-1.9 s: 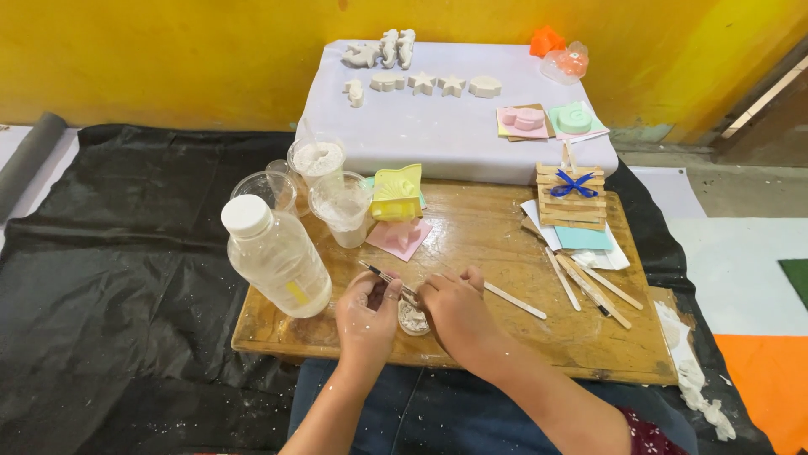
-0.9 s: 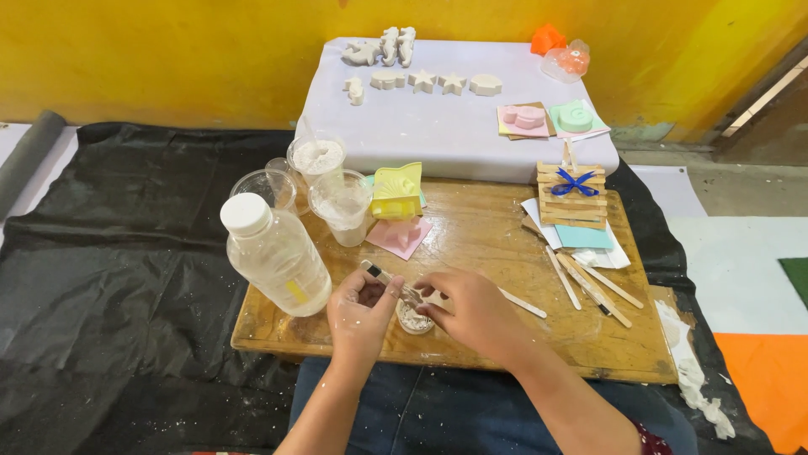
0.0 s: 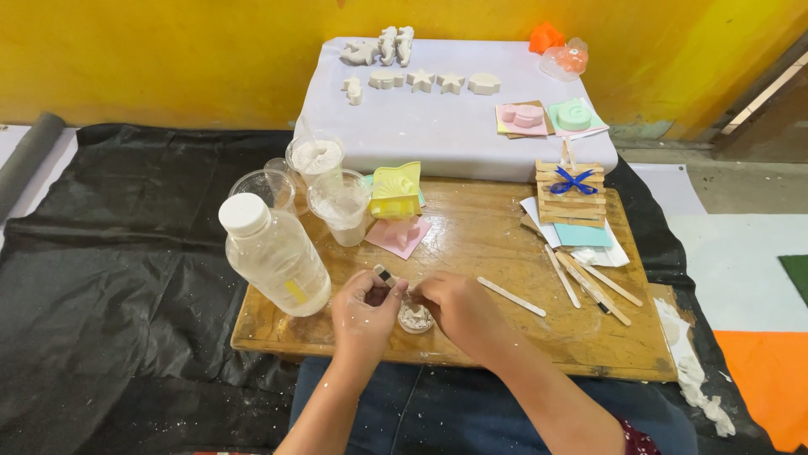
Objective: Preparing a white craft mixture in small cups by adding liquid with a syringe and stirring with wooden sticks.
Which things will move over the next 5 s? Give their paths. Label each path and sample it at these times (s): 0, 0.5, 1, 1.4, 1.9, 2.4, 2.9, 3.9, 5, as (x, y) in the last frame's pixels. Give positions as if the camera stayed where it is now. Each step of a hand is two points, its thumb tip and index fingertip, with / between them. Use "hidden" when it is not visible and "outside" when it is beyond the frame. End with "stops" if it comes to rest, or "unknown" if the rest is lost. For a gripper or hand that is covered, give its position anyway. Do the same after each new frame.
left hand: (402, 285)/(392, 295) (400, 282)/(391, 292) (387, 277)/(383, 273) (398, 281)/(395, 276) (400, 282)/(400, 278) (406, 288)/(401, 278) (408, 293)/(405, 290) stops
right hand: (419, 295)/(419, 302) (412, 302)/(420, 303) (419, 305)/(427, 292) (409, 289)/(404, 294) (410, 293)/(413, 296) stops

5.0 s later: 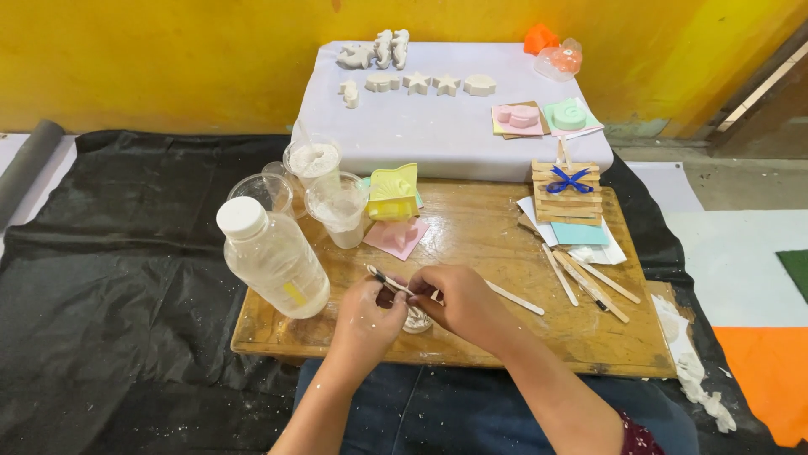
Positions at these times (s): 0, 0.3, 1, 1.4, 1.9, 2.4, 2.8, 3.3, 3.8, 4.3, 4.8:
left hand: (401, 296)/(402, 289) (402, 296)/(405, 287) (400, 298)/(405, 291) (398, 298)/(401, 302) (406, 304)/(412, 286) (408, 299)/(405, 294) (401, 299)/(398, 308) (401, 298)/(407, 292) (396, 293)/(397, 289) stops
right hand: (412, 301)/(411, 297) (409, 301)/(410, 297) (404, 298)/(412, 300) (409, 300)/(407, 296) (409, 301)/(419, 302) (410, 307)/(420, 303) (406, 300)/(417, 296) (408, 294)/(409, 287) (419, 284)/(416, 287) (409, 299)/(415, 297) (417, 287)/(410, 293)

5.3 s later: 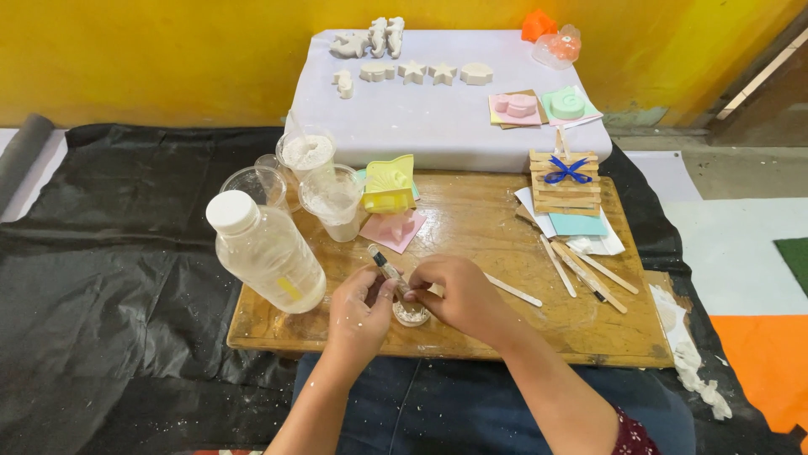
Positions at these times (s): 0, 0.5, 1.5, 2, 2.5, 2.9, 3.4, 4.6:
left hand: (386, 282)/(389, 281) (389, 286)/(390, 282) (395, 294)/(406, 286) (399, 291)/(401, 280) (404, 292)/(403, 285) (398, 285)/(397, 273) (408, 286)/(407, 276) (399, 282)/(398, 278)
right hand: (409, 295)/(410, 296) (419, 285)/(415, 290) (409, 274)/(410, 288) (408, 281)/(405, 282) (418, 277)/(413, 288) (415, 288)/(418, 295) (406, 304)/(417, 293) (409, 293)/(406, 296)

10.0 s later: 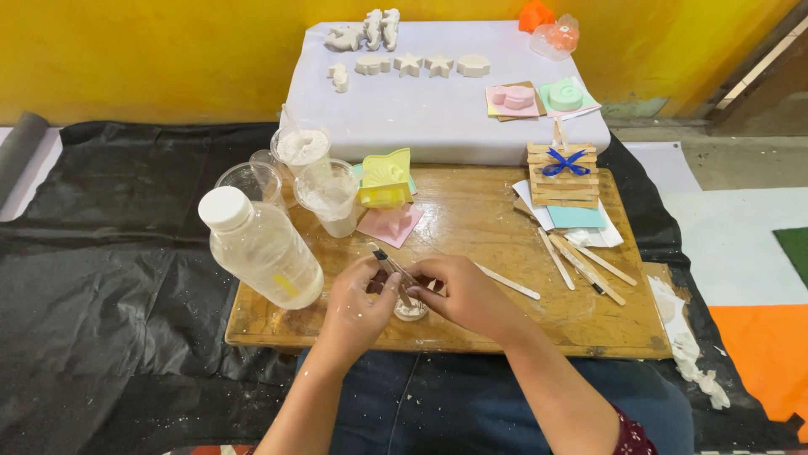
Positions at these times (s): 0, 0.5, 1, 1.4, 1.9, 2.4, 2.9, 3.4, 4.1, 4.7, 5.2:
wooden stirring sticks bound with black tape: (396, 270) (400, 273) (402, 276) (395, 275) (393, 276) (405, 274) (420, 269) (420, 268) (399, 261) (450, 253) (471, 256)
left hand: (400, 272)/(394, 274) (396, 281)/(398, 275) (397, 285)/(407, 270) (406, 281)/(408, 271) (402, 280)/(404, 270) (414, 281)/(419, 277) (423, 306)/(418, 282) (415, 298)/(411, 287) (404, 276)/(409, 267) (399, 279)/(408, 269) (416, 284)/(403, 294)
right hand: (408, 291)/(398, 285) (405, 289)/(407, 289) (412, 294)/(413, 293) (414, 295)/(414, 291) (420, 292)/(414, 282) (403, 283)/(400, 253) (421, 255)/(419, 244) (426, 248)/(424, 241) (423, 282)/(412, 277) (465, 251)/(457, 246) (499, 248)/(488, 246)

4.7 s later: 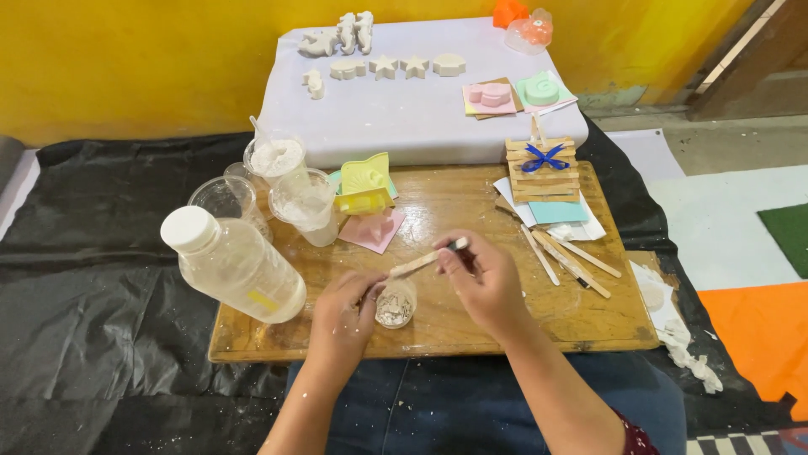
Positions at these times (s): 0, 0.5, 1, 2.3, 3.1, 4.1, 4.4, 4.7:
wooden stirring sticks bound with black tape: (427, 259) (452, 259) (552, 252) (551, 262) stops
small clear cup with white residue: (394, 303) (391, 305) (386, 302) (382, 229) (227, 170) (222, 187) (217, 187) (212, 187)
clear plastic bottle with white cap: (237, 267) (237, 267) (237, 267) (230, 266) (228, 285) (235, 287) stops
left hand: (378, 289)/(387, 277) (395, 292)/(383, 304) (422, 352)/(374, 263) (287, 283)/(184, 282) (273, 304)/(175, 293) (231, 265)/(176, 229) (226, 292)/(187, 267) (218, 288)/(191, 268)
right hand: (440, 258)/(432, 253) (478, 250)/(467, 249) (570, 258)/(566, 254) (361, 268)/(383, 213) (252, 200)/(247, 161) (255, 180)/(238, 171) (235, 186)/(211, 176) (226, 197)/(191, 175)

